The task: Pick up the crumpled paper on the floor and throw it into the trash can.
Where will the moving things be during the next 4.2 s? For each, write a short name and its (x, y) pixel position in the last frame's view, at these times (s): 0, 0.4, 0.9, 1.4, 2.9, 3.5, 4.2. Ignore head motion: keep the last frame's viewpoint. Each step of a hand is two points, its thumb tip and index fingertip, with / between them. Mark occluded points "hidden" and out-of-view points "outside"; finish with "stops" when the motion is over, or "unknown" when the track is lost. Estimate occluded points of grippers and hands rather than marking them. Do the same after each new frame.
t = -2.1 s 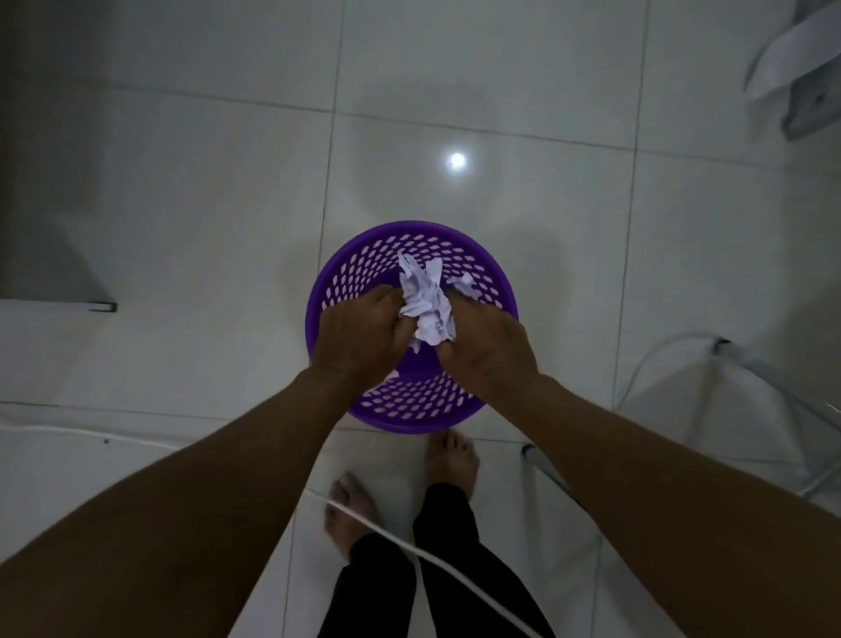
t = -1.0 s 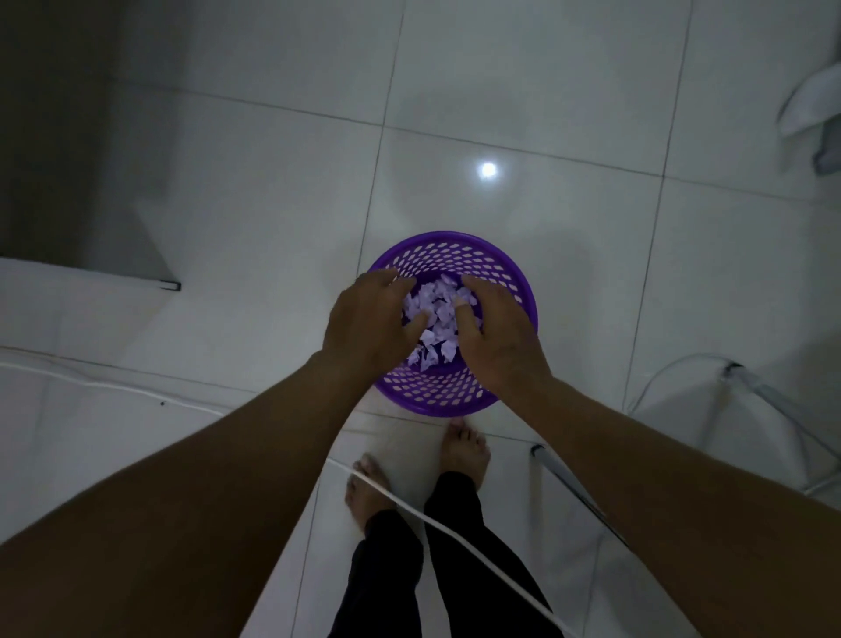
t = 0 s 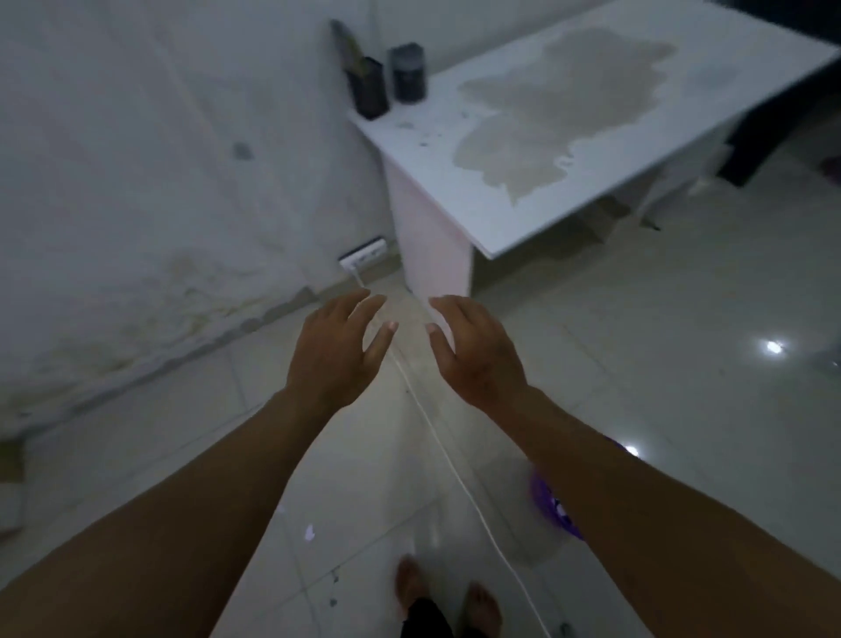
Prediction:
handful of crumpled white paper: hidden (217, 510) (217, 510) (217, 510) (217, 510) (215, 511) (235, 514)
left hand: (388, 324)/(379, 300) (73, 414)/(64, 391) outside outside (168, 529)/(155, 517) (206, 499)/(202, 481) (224, 500)/(230, 488)
right hand: (437, 326)/(438, 305) (143, 402)/(144, 372) outside outside (182, 520)/(187, 512) (219, 498)/(222, 491) (245, 504)/(249, 492)

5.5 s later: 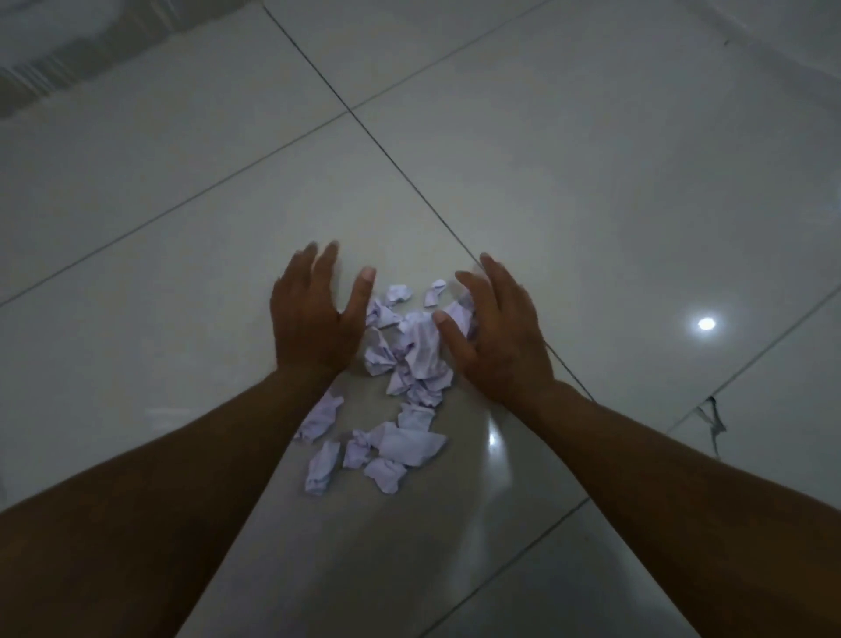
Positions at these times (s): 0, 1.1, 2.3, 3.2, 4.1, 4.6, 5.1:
handful of crumpled white paper: (374, 447) (369, 436) (360, 416) (366, 419) (246, 482) (277, 446) (308, 425)
handful of crumpled white paper: (423, 345) (405, 365) (382, 379) (391, 366) (374, 426) (396, 408) (427, 333)
left hand: (365, 274)/(330, 249) (397, 456)/(324, 358) (359, 406)/(338, 393) (409, 430)/(352, 398) (254, 478)/(231, 467) (279, 438)/(267, 452) (308, 438)/(299, 438)
right hand: (440, 317)/(462, 276) (406, 412)/(380, 327) (368, 396)/(357, 374) (379, 366)/(381, 363) (351, 443)/(366, 426) (376, 417)/(388, 411) (407, 336)/(429, 344)

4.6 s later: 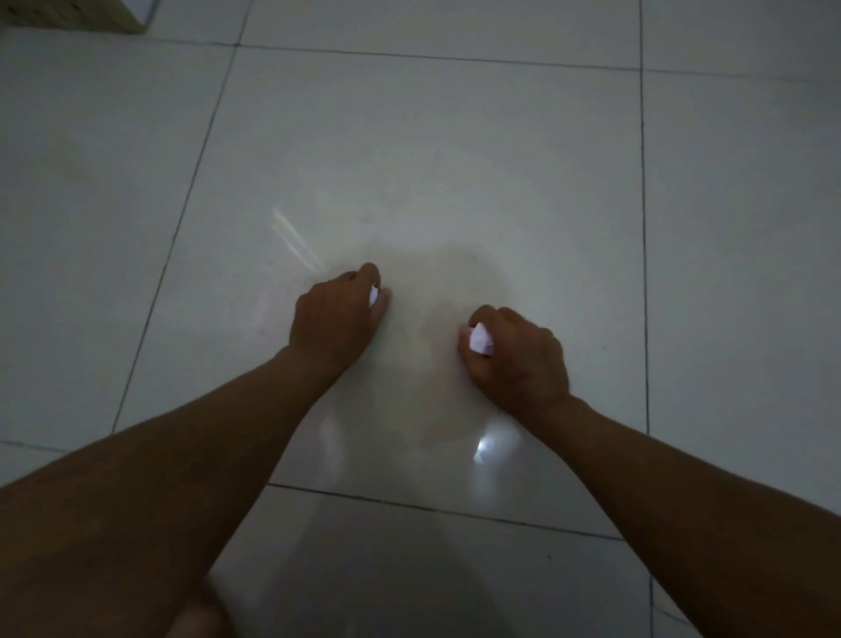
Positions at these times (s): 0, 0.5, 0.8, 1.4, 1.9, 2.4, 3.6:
handful of crumpled white paper: (372, 295) (404, 298) (469, 261) hidden hidden hidden hidden
handful of crumpled white paper: (481, 339) (555, 303) (654, 330) hidden hidden hidden hidden
left hand: (387, 287)/(371, 289) (406, 304)/(399, 299) (469, 278)/(455, 280) unknown
right hand: (467, 331)/(478, 335) (543, 291)/(553, 312) (633, 313)/(645, 347) unknown

